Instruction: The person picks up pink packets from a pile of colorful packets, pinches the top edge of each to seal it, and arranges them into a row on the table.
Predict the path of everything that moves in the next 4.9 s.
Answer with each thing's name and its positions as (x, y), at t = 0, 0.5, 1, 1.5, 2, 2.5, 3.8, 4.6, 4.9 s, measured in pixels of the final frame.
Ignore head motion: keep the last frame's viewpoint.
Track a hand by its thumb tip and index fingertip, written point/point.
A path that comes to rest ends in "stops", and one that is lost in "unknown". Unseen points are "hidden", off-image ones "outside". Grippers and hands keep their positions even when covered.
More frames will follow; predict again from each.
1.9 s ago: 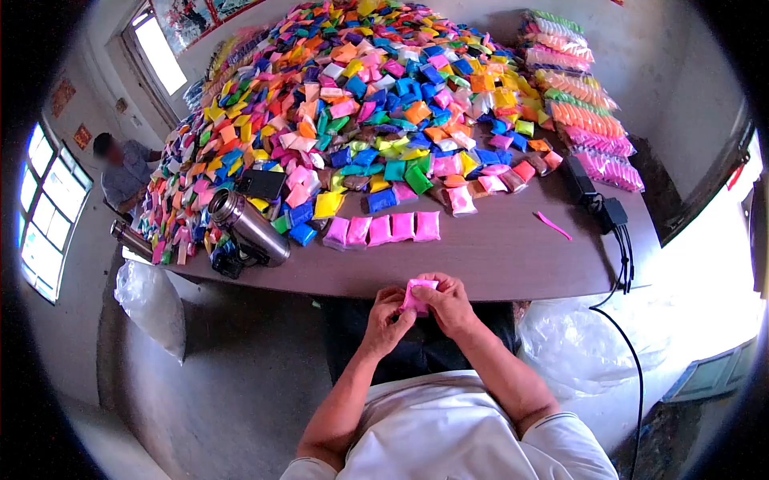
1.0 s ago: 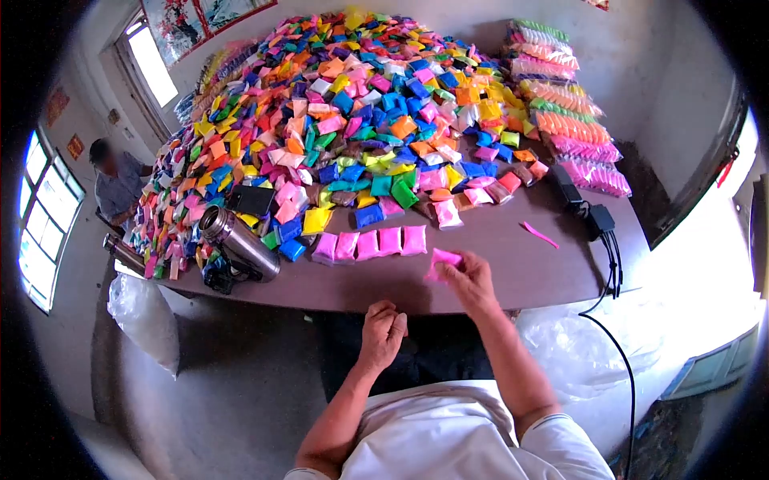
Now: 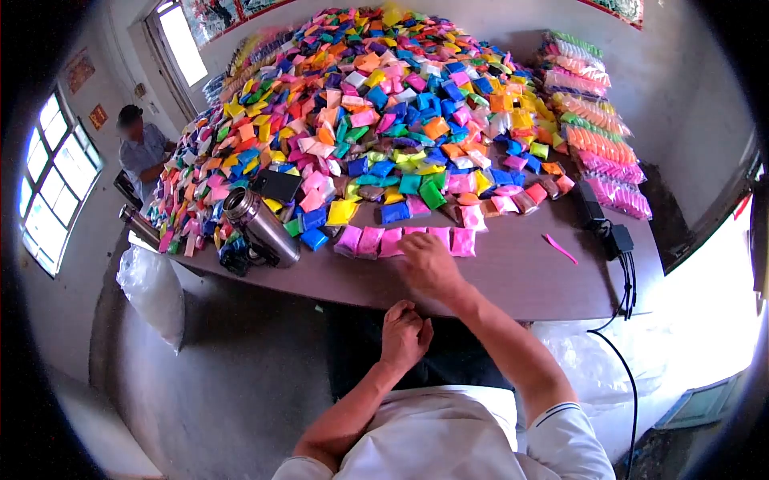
pink packet: (507, 190) (507, 190) (507, 190) (507, 190) (511, 190) (520, 196) (447, 279) (445, 282) (444, 287)
left hand: (427, 321)/(421, 325) (424, 328)/(423, 328) (427, 327)/(424, 326) (429, 317)/(419, 326) (444, 287)/(435, 301) (434, 269)/(426, 289) (442, 279)/(435, 284) stops
right hand: (402, 262)/(402, 245) (373, 259)/(381, 234) (417, 255)/(431, 235) (445, 258)/(453, 247) (511, 198)/(513, 184) (533, 189)/(529, 193) (447, 264)/(440, 265) (445, 270)/(444, 268) (465, 268)/(455, 271)

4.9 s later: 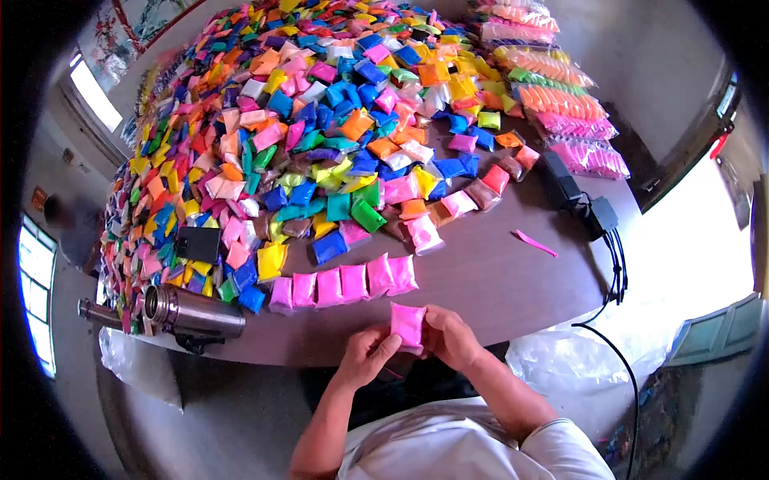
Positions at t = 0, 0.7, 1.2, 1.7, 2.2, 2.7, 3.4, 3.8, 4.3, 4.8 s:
left hand: (398, 338)/(398, 336) (394, 342)/(398, 350) (410, 352)/(403, 350) (400, 350)/(399, 349) (402, 346)/(393, 352) (406, 353)/(400, 356) stops
right hand: (424, 315)/(414, 319) (420, 335)/(425, 328) (420, 328)/(419, 333) (413, 339)/(409, 332) (500, 289)/(506, 277) (420, 349)/(422, 332) (421, 334)/(417, 336) (425, 328)/(418, 332) (423, 337)/(423, 340) (492, 286)/(499, 271)

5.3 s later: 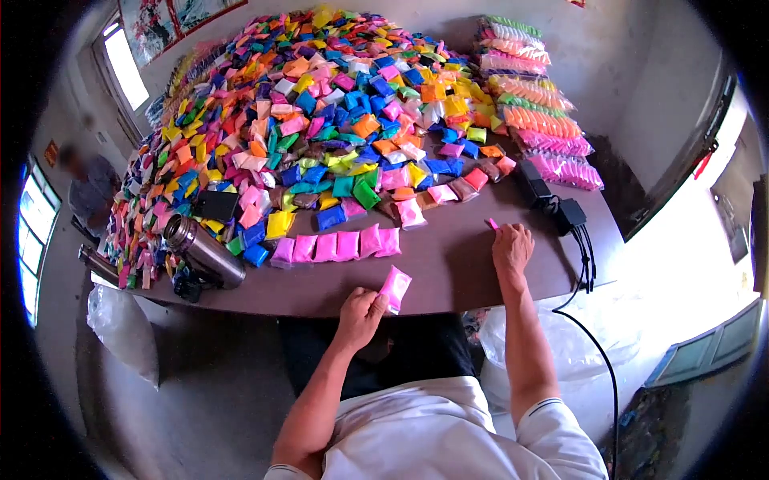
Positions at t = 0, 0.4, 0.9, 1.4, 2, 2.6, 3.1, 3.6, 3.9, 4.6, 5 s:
pink packet: (394, 289) (393, 293) (409, 313) (407, 300) (408, 302) (407, 301) (408, 302) (406, 300) (409, 305) (407, 298) (404, 299)
thin pink plastic tool: (500, 230) (483, 240) (422, 299) (422, 296) (421, 292) (417, 282) (426, 286) (425, 280) stops
left hand: (386, 297)/(375, 309) (389, 304)/(378, 314) (395, 321)/(405, 337) (398, 311)/(409, 329) (399, 313)/(409, 330) (398, 309)/(407, 327) (399, 310)/(407, 329) (401, 310)/(408, 329) (403, 318)/(406, 334) (393, 313)/(409, 332) (406, 313)/(416, 329)
right hand: (501, 230)/(504, 229) (486, 241)/(491, 237) (427, 300)/(431, 296) (412, 308)/(421, 303) (425, 292)/(432, 291) (419, 282)/(427, 280) (431, 280)/(440, 281) (415, 296)/(424, 296) (424, 281)/(437, 281) (422, 287)/(418, 281) (422, 281)/(429, 279)

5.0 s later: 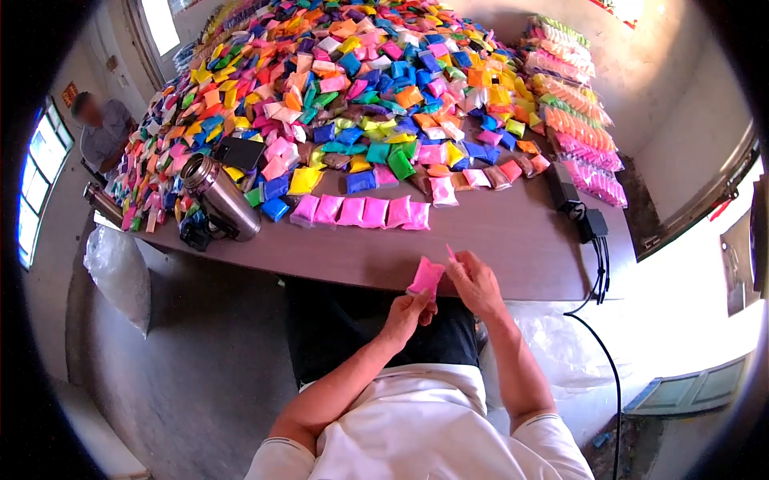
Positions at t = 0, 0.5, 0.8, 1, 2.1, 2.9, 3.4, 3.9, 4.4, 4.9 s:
pink packet: (427, 277) (426, 277) (426, 276) (427, 276) (428, 277) (428, 280) (430, 280) (461, 238) (444, 221) (442, 219)
thin pink plastic tool: (453, 256) hidden hidden hidden hidden (515, 239) (530, 244) stops
left hand: (427, 291)/(433, 310) (426, 289)/(434, 310) (425, 288)/(433, 310) (425, 288)/(433, 312) (427, 291)/(431, 312) (424, 292)/(428, 316) (430, 292)/(433, 317) (439, 295)/(438, 319) (389, 240)/(393, 266) (407, 266)/(393, 281)
right hand: (451, 261)/(455, 261) (451, 274)/(454, 277) (438, 283)/(448, 283) (442, 276)/(451, 279) (447, 270)/(456, 272) (521, 241)/(523, 245) (443, 283)/(454, 268) (471, 237)/(471, 228) (455, 217)/(454, 210) (452, 217)/(454, 210)

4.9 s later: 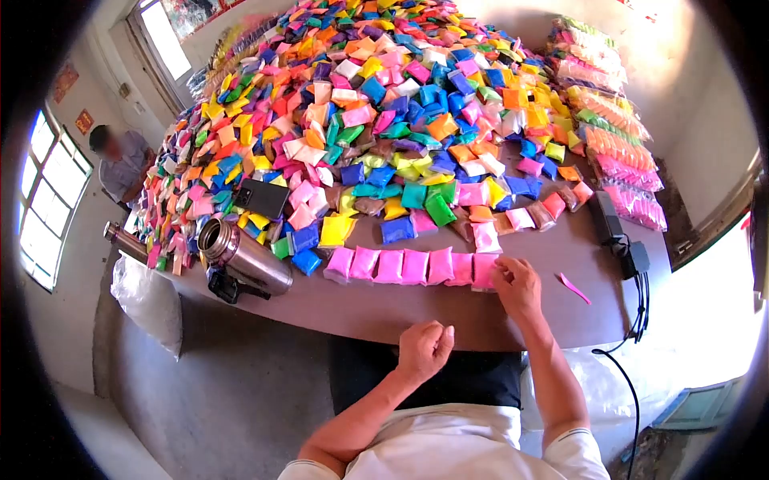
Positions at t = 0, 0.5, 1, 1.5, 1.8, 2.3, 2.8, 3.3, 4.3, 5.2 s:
pale pink packet: (339, 264) (339, 264) (339, 264) (336, 262) (321, 274) (349, 195) stops
pink packet: (389, 266) (389, 266) (389, 266) (389, 266) (389, 266) (389, 266) (389, 266) (390, 260) (369, 269) (369, 269)
pink packet: (415, 266) (415, 266) (415, 266) (415, 266) (415, 266) (415, 266) (415, 266) (415, 266) (412, 266) (393, 269)
left hand: (451, 329)/(436, 344) (454, 356)/(453, 340) (459, 355)/(452, 326) (461, 352)/(457, 332) (458, 347)/(457, 331) (456, 342)/(450, 341) (456, 343)/(449, 345) (458, 353)/(456, 330) (458, 346)/(457, 333) (458, 340)/(446, 348)
right hand: (497, 272)/(499, 263) (392, 324)/(392, 300) (357, 309)/(358, 282) (339, 280)/(340, 262) (332, 272)/(331, 261) (362, 191)/(362, 185) (409, 280)/(403, 269) (377, 306)/(367, 279) (412, 292)/(418, 258) (469, 292)/(480, 266)

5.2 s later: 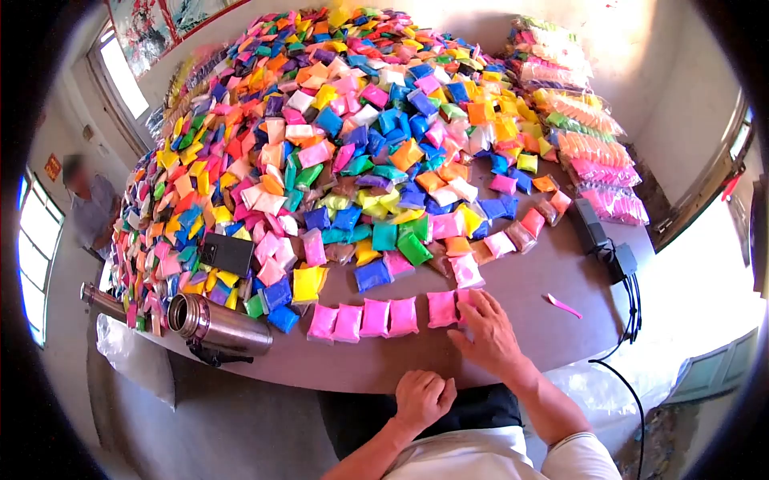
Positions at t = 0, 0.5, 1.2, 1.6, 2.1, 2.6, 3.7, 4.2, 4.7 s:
pink packet: (442, 308) (426, 312) stops
pink packet: (469, 300) (447, 308) stops
pink packet: hidden hidden (456, 144) (453, 145) (471, 151) (523, 204) (523, 272) stops
magenta packet: (503, 184) (503, 184) (503, 184) (503, 184) (503, 184) (503, 184) (501, 184) (510, 178) (504, 291)
left hand: (451, 382)/(440, 392) (451, 380)/(441, 389) (454, 364)/(441, 380) (458, 358)/(443, 377) (453, 360)/(440, 379) (450, 364)/(438, 381) stops
right hand: (456, 334)/(464, 306) (451, 302)/(451, 281) (473, 163)/(471, 161) (459, 151)/(460, 151) (476, 153)/(476, 152) (530, 207)/(523, 198) (512, 171)/(517, 172) (511, 184)/(515, 177) (506, 293)/(506, 279)

